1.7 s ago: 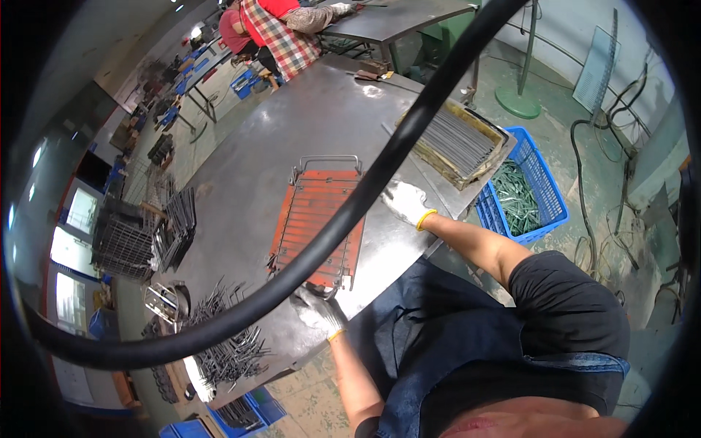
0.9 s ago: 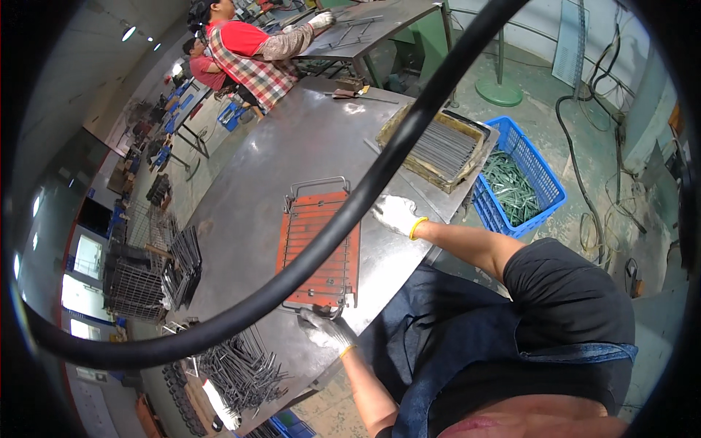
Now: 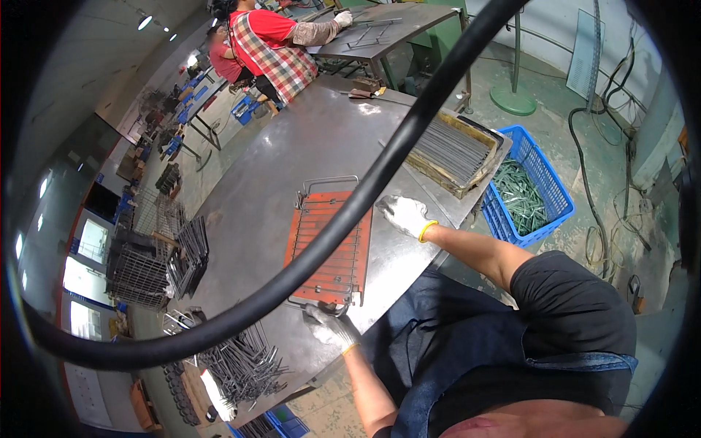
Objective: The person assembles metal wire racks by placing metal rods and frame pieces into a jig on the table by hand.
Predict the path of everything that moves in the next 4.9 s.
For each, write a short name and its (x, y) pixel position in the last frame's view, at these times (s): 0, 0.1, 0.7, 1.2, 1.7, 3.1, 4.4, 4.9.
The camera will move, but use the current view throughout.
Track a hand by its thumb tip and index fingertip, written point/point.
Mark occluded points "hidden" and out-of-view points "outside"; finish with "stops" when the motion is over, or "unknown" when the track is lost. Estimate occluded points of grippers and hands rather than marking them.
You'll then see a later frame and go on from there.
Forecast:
left hand: (308, 308)/(308, 302) (308, 309)/(309, 303) (336, 302)/(334, 300) (366, 345)/(362, 337) (376, 364)/(389, 353) (394, 355)/(396, 355) (306, 325)/(295, 318) (300, 319)/(299, 317)
right hand: (382, 208)/(382, 205) (382, 208)/(382, 205) (386, 200)/(396, 199) (377, 172)/(380, 166) (374, 172)/(376, 175) (377, 204)/(382, 199) (383, 196)/(383, 191) (383, 192)/(384, 189)

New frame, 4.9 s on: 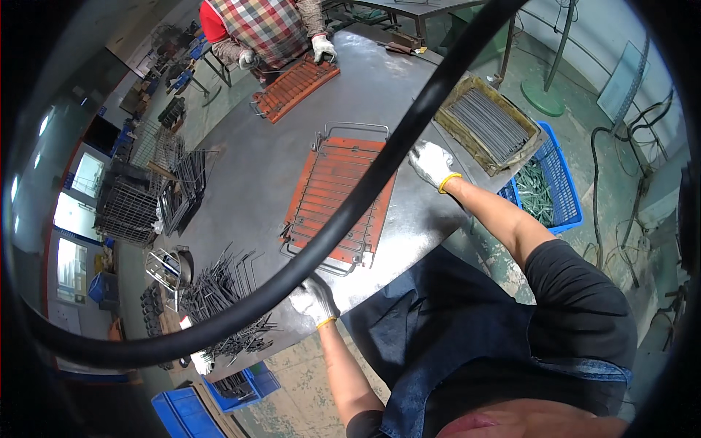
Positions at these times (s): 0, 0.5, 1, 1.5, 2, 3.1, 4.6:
orange jig with wire rack: (340, 198) (340, 198) (340, 198) (338, 197) (334, 133) (341, 47) (341, 47)
orange jig with wire rack: (296, 88) (296, 88) (296, 88) (296, 88) (296, 88) (333, 186) (336, 227)
left hand: (298, 272)/(296, 270) (306, 271)/(300, 268) (302, 270)/(297, 268) (315, 255)/(330, 259) (342, 170)/(354, 173) (307, 244)/(311, 236) (282, 278)/(296, 276)
right hand: (410, 152)/(411, 149) (410, 152)/(410, 149) (410, 153)/(410, 149) (425, 193)/(417, 188) (428, 199)/(417, 192) (440, 164)/(436, 148) (484, 114)/(478, 116)

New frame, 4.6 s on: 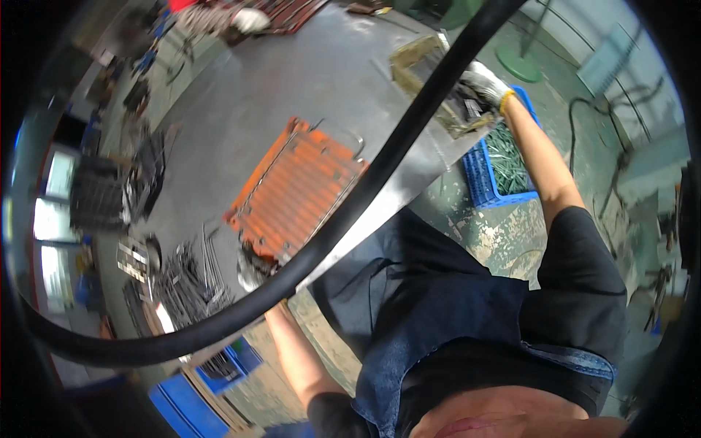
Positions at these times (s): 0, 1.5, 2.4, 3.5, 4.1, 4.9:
bundle of straight metal rods: (462, 88) (342, 199) hidden (318, 165) (334, 178) (289, 201)
left hand: (244, 251)/(258, 247) (352, 204)/(348, 196) (360, 216)/(357, 209) (316, 157)/(297, 148) (334, 159)/(328, 136) (296, 212)/(289, 188)
right hand: (451, 74)/(445, 76) (355, 218)/(346, 203) (363, 226)/(353, 211) (324, 192)/(317, 198) (363, 137)/(360, 120) (360, 138)/(357, 121)

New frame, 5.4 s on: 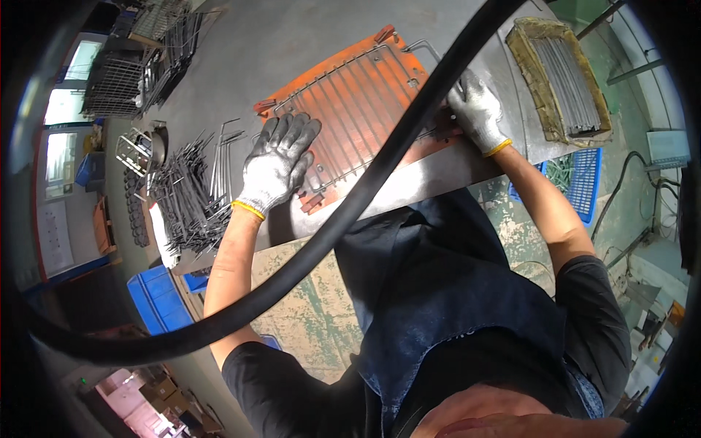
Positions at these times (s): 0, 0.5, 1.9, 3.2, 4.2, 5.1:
bent metal wire: hidden hidden hidden (165, 183) (413, 88) hidden
left hand: (311, 154)/(318, 122) (332, 119)/(324, 86) (365, 121)/(339, 72) (168, 168)/(176, 167) (416, 90)/(406, 67) (193, 152)/(193, 157)
right hand: (447, 83)/(451, 64) (448, 85)/(452, 67) (483, 99)/(474, 87) (558, 92)/(560, 82) (426, 145)/(432, 127) (441, 112)/(437, 93)

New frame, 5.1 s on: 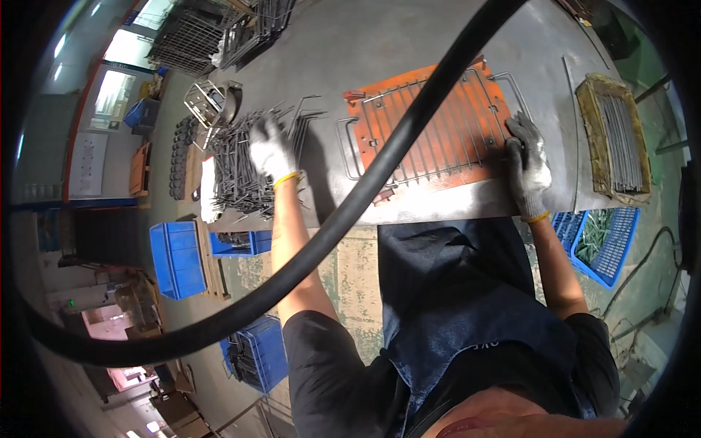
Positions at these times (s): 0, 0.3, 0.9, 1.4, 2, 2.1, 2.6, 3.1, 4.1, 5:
orange jig with wire rack: (432, 128) (430, 126) (442, 119) (442, 119) (442, 119) (442, 119) (442, 119) (442, 119) (447, 132) (435, 127)
bent metal wire: hidden (254, 149) (313, 139) (391, 122) (380, 128) (380, 129) (378, 131) (374, 137) hidden hidden
left hand: (275, 114)/(272, 120) (263, 148)/(253, 157) (299, 121)/(310, 124) (394, 132)/(381, 108) (400, 142)/(397, 122) (401, 139)/(397, 121) (397, 150)/(398, 125) (386, 141)/(381, 126) (386, 140)/(388, 125) (379, 136)/(377, 123)
right hand: (514, 142)/(514, 125) (515, 141)/(512, 124) (534, 161)/(537, 132) (406, 187)/(394, 167) (391, 202)/(390, 183) (389, 204)/(388, 185) (382, 202)/(380, 188) (388, 139)/(385, 125) (507, 53)/(502, 42) unknown

